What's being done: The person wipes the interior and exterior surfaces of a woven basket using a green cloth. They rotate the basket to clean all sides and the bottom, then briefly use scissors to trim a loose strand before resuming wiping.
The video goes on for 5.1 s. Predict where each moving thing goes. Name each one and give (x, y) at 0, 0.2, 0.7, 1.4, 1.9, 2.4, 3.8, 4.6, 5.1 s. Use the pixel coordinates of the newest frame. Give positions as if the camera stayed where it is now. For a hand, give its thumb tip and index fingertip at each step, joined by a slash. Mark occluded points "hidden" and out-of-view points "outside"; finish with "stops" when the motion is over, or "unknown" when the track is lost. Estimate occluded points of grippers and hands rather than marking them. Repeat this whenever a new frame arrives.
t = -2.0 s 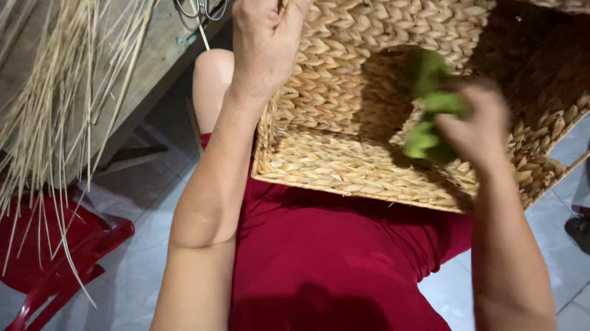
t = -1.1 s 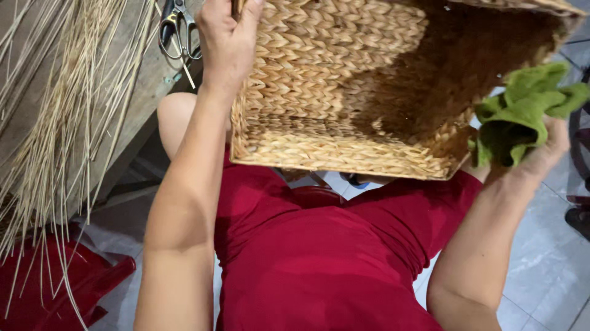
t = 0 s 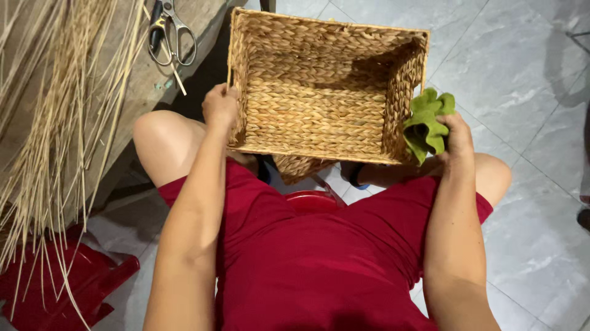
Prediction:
woven basket with handle slots: (324, 87) (333, 84) (326, 72) (413, 46) (454, 51) outside outside stops
woven basket with handle slots: (300, 168) (300, 168) (300, 168) (300, 168) (300, 168) (300, 168) (322, 119) (336, 121) (375, 89)
green cloth: (427, 124) (437, 125) (422, 125) (443, 192) (507, 173) (461, 48) (390, 122) (400, 158) (457, 166)
left hand: (232, 84)/(229, 84) (243, 75)/(248, 79) (326, 19)/(339, 20) (486, 100)/(514, 40) (310, 77)/(316, 63) (312, 124)/(313, 113) (268, 110)/(237, 108) (282, 100)/(261, 94) (277, 118)/(256, 88)
right hand: (442, 114)/(441, 103) (448, 116)/(445, 107) (436, 116)/(434, 105) (475, 146)/(467, 112) (561, 130)/(541, 84) outside (388, 98)/(411, 91) (401, 135)/(403, 143) (479, 146)/(478, 139)

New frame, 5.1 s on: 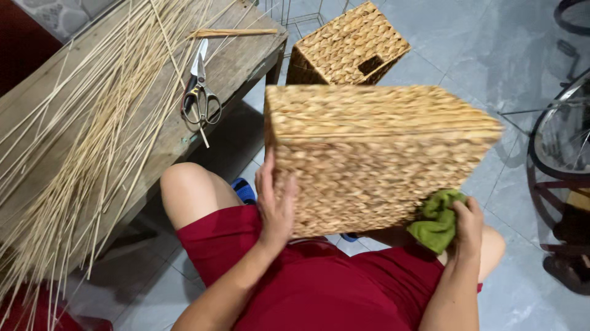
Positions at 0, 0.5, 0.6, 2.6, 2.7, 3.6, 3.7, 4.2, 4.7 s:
woven basket with handle slots: (348, 51) (348, 51) (348, 51) (383, 120) (379, 140) (408, 168) hidden hidden hidden
woven basket with handle slots: (369, 156) (359, 193) (369, 210) (169, 116) (173, 117) (333, 147) (370, 155) (405, 171) (401, 166)
green cloth: (436, 221) hidden hidden (319, 153) (326, 157) (391, 193) (413, 196) (405, 233) (447, 237)
left hand: (295, 177)/(276, 153) (285, 248)/(255, 202) (252, 213)/(232, 171) (66, 149)/(91, 161) (68, 146)/(93, 160) (199, 112)/(204, 137) (218, 101)/(221, 128) (263, 86)/(272, 109) (263, 127)/(284, 122)
right hand: (451, 204)/(450, 198) (410, 165)/(401, 152) (400, 158)/(390, 145) (322, 140)/(338, 134) (302, 166)/(307, 160) (413, 181)/(430, 169) (435, 180)/(454, 162) (443, 201)/(450, 189) (485, 222)/(496, 215)

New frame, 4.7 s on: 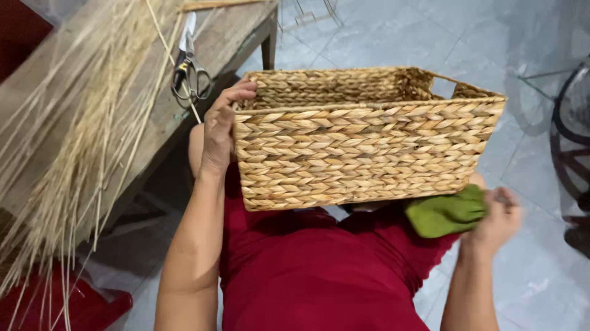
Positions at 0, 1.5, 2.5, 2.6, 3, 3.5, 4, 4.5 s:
woven basket with handle slots: (364, 140) (348, 140) (342, 138) (345, 137) (346, 137) (346, 137) (358, 138) (356, 135)
green cloth: (447, 212) (316, 139) (335, 144) (300, 154) (312, 174) (272, 202) (358, 190) (366, 143)
left hand: (221, 104)/(250, 98) (223, 105)/(241, 111) (218, 103)/(239, 110) (219, 104)/(239, 110) (218, 105)/(238, 109) (218, 105)/(235, 109) (243, 99)/(247, 96) (337, 100)/(324, 104)
right hand: (489, 195)/(502, 186) (309, 153)/(299, 136) (346, 157)/(331, 127) (311, 173)/(294, 143) (301, 189)/(284, 167) (273, 227)/(243, 214) (361, 206)/(350, 189) (356, 151)/(358, 126)

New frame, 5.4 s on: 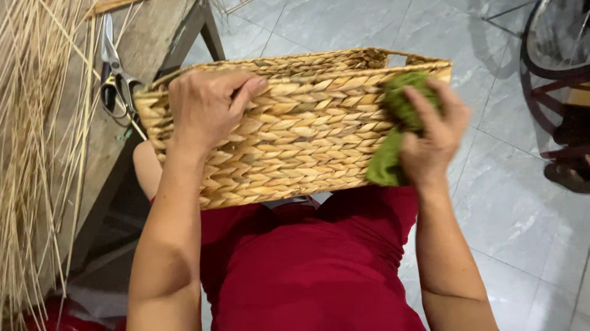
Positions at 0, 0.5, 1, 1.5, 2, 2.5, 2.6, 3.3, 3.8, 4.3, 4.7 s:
woven basket with handle slots: (300, 127) (299, 127) (297, 125) (297, 124) (299, 123) (293, 127) (291, 125) (291, 124) (291, 124) (295, 125) (286, 124)
green cloth: (403, 120) (337, 146) (391, 143) (374, 155) (303, 175) (390, 163) (372, 158) (374, 140) (339, 137) (327, 107) (379, 97)
left hand: (264, 80)/(253, 86) (262, 75)/(253, 75) (260, 72)/(254, 71) (259, 72)/(250, 71) (255, 72)/(242, 72) (193, 91)/(170, 59) (203, 112)/(169, 67) (181, 109)/(168, 80) (171, 109)/(164, 83) stops
right hand: (415, 127)/(405, 93) (317, 169)/(307, 142) (394, 158)/(381, 134) (381, 174)/(360, 157) (307, 200)/(285, 186) (401, 174)/(388, 155) (379, 174)/(368, 150) (380, 151)/(367, 127) (349, 142)/(327, 121) (337, 126)/(324, 91) (394, 103)/(376, 78)

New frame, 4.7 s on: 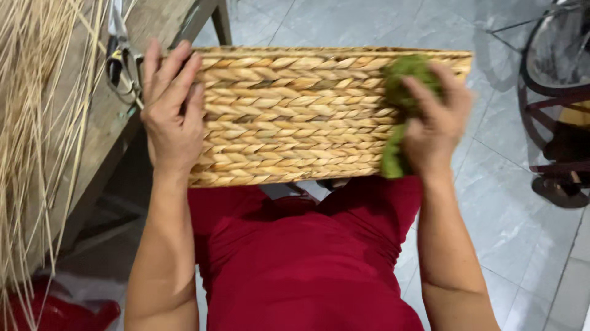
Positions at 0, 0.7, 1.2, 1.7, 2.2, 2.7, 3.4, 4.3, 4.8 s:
woven basket with handle slots: (313, 115) (327, 114) (340, 118) (330, 115) (327, 115) (328, 112) (329, 114) (332, 121) (325, 114)
green cloth: (407, 99) (344, 121) (253, 179) (353, 163) (318, 156) (428, 159) (454, 136) (325, 164) (271, 162)
metal scissors: (124, 57) (124, 57) (124, 57) (124, 57) (124, 57) (124, 57) (124, 57) (124, 57) (145, 58)
left hand: (198, 85)/(199, 58) (193, 83)/(197, 57) (193, 90)/(200, 66) (191, 90)/(202, 65) (193, 81)/(204, 58) (196, 71)/(207, 51) (194, 75)/(206, 55) (136, 89)/(126, 70) (158, 84)/(131, 69)
right hand: (421, 107)/(408, 80) (339, 139)/(322, 122) (255, 208)/(218, 196) (356, 184)/(338, 169) (331, 180)/(316, 160) (446, 169)/(449, 141) (462, 137)/(481, 108) (328, 182)/(307, 166) (277, 188)/(263, 169)

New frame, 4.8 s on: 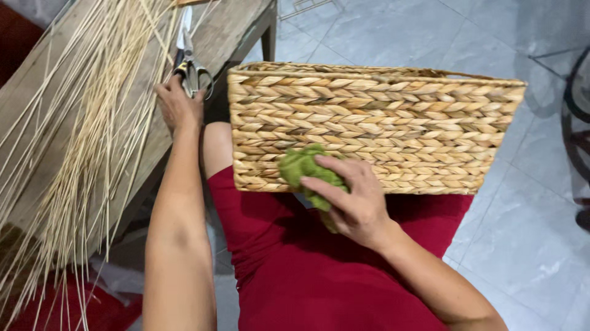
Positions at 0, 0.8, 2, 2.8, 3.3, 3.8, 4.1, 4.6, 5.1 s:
woven basket with handle slots: (369, 129) (381, 128) (374, 121) (370, 119) (367, 126) stops
green cloth: (309, 172) (293, 145) (293, 145) (293, 145) (293, 145) (293, 145) (289, 151) (350, 133) (352, 126)
metal scissors: (192, 69) (126, 67) (466, 217) (459, 209) (460, 198) (349, 150) (192, 122) (136, 124) (139, 121)
left hand: (200, 92)/(177, 79) (127, 80)/(137, 81) (443, 166)/(451, 163) (453, 167)/(458, 161) (440, 222)/(439, 208) (352, 163)/(365, 145) (205, 135)/(204, 112) (137, 115)/(127, 113) (138, 118)/(121, 114)
right hand: (316, 198)/(307, 179) (349, 198)/(347, 177) (453, 233)/(476, 206) (452, 225)/(468, 197) (441, 212)/(476, 190) (374, 192)/(385, 160) (312, 193)/(310, 157) (368, 161)/(366, 145) (334, 168)/(341, 137)

